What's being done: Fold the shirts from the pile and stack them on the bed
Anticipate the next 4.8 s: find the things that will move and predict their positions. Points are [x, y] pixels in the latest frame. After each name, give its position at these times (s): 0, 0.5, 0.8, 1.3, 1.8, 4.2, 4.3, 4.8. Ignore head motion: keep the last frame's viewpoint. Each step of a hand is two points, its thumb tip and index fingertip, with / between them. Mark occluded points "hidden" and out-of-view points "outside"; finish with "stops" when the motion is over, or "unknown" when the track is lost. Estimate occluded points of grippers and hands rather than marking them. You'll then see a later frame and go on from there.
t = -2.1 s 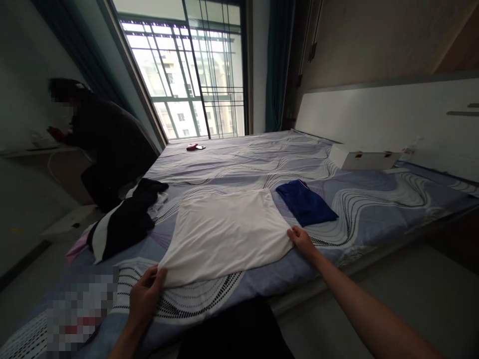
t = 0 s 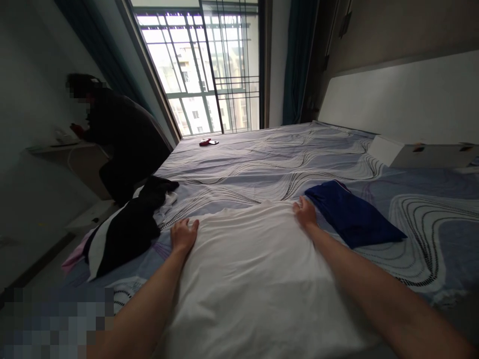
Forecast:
white shirt: [251, 279] [254, 273] [252, 274] [255, 280] [257, 298] outside outside [261, 298]
left hand: [196, 220]/[189, 218] [186, 215]/[184, 212] [187, 212]/[185, 210] [169, 255]/[170, 268] [168, 277]/[170, 290] outside outside [179, 265]/[179, 267]
right hand: [292, 204]/[295, 196] [300, 202]/[302, 199] [300, 201]/[304, 198] [312, 216]/[314, 214] [330, 249]/[333, 257] outside [406, 317]/[391, 306] [315, 236]/[314, 239]

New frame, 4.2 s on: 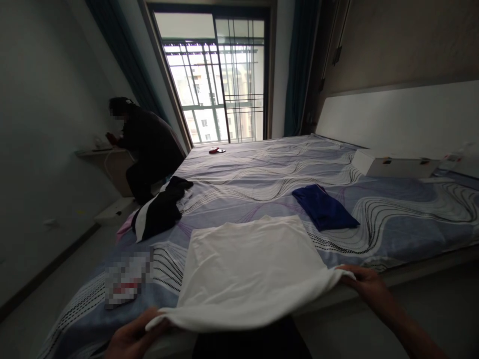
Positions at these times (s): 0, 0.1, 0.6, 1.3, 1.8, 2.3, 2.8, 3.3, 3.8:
white shirt: [251, 274] [249, 263] [248, 243] [247, 238] [245, 242] [242, 247] stops
left hand: [170, 308]/[164, 315] [175, 283]/[172, 285] [198, 232]/[197, 235] [240, 231]/[239, 220] [203, 238]/[200, 228] [179, 253]/[181, 244] [178, 253]/[182, 242] [190, 257]/[191, 264] [199, 257]/[199, 265]
right hand: [334, 275]/[334, 277] [322, 250]/[322, 252] [291, 221]/[292, 224] [253, 230]/[255, 217] [284, 224]/[286, 214] [293, 227]/[297, 219] [205, 242]/[215, 228] [210, 242]/[206, 232] [206, 249]/[201, 240]

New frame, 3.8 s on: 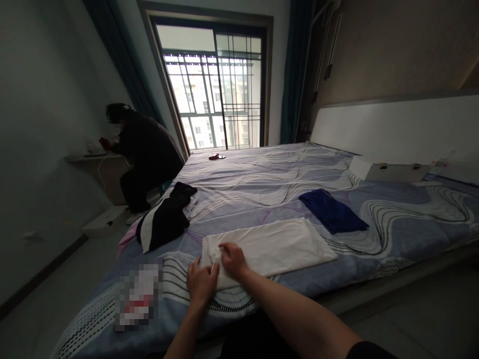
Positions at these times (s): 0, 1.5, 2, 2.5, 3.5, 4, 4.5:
white shirt: [266, 250] [295, 240] [297, 235] [297, 239] [304, 236] [295, 242] [293, 247]
left hand: [217, 266]/[215, 275] [222, 266]/[215, 260] [285, 262]/[281, 252] [274, 266]/[279, 258] [287, 245]/[292, 237] [290, 235]/[284, 224] [280, 230]/[273, 221]
right hand: [223, 256]/[217, 247] [304, 235]/[306, 233] [309, 230]/[309, 230] unknown

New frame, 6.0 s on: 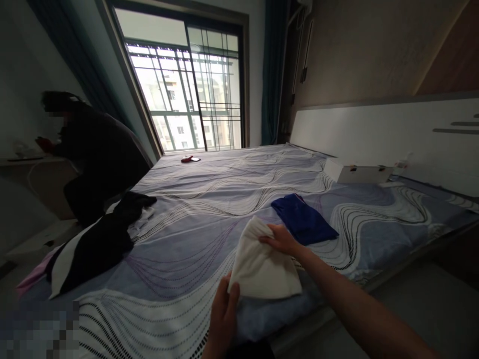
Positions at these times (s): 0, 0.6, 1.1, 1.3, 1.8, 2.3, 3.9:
white shirt: [263, 265] [302, 212] [301, 217] stops
right hand: [260, 239]/[263, 238] [307, 197]/[308, 195] [306, 202]/[307, 198] [289, 202]/[292, 193] [285, 206]/[286, 197] [298, 218]/[297, 209] [213, 273]/[217, 251]

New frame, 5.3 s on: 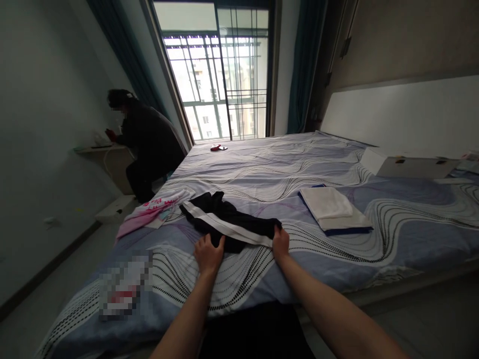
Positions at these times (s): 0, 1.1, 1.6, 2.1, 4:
black T-shirt with red logo and white hem: [231, 224] [245, 260] [265, 298] [262, 319] [263, 294]
left hand: [221, 237]/[211, 235] [196, 257]/[198, 253] unknown
right hand: [275, 224]/[270, 228] [288, 239]/[287, 236] [319, 334]/[322, 333] [281, 289]/[281, 269] [292, 254]/[293, 245]

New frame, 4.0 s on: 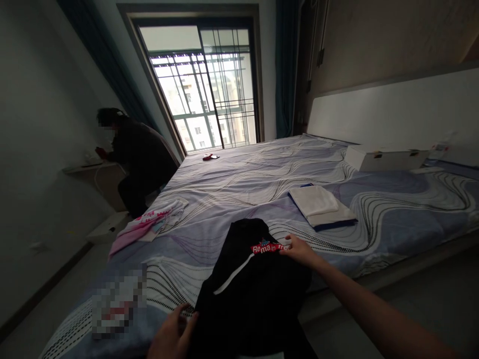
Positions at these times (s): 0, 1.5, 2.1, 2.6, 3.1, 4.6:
black T-shirt with red logo and white hem: [251, 289] [237, 289] [240, 280] [240, 277] [235, 259] [227, 275]
right hand: [283, 252]/[284, 244] [283, 223]/[283, 222] [274, 215]/[273, 213] [274, 224]/[277, 223] [271, 205]/[272, 205] [266, 286]/[267, 278]

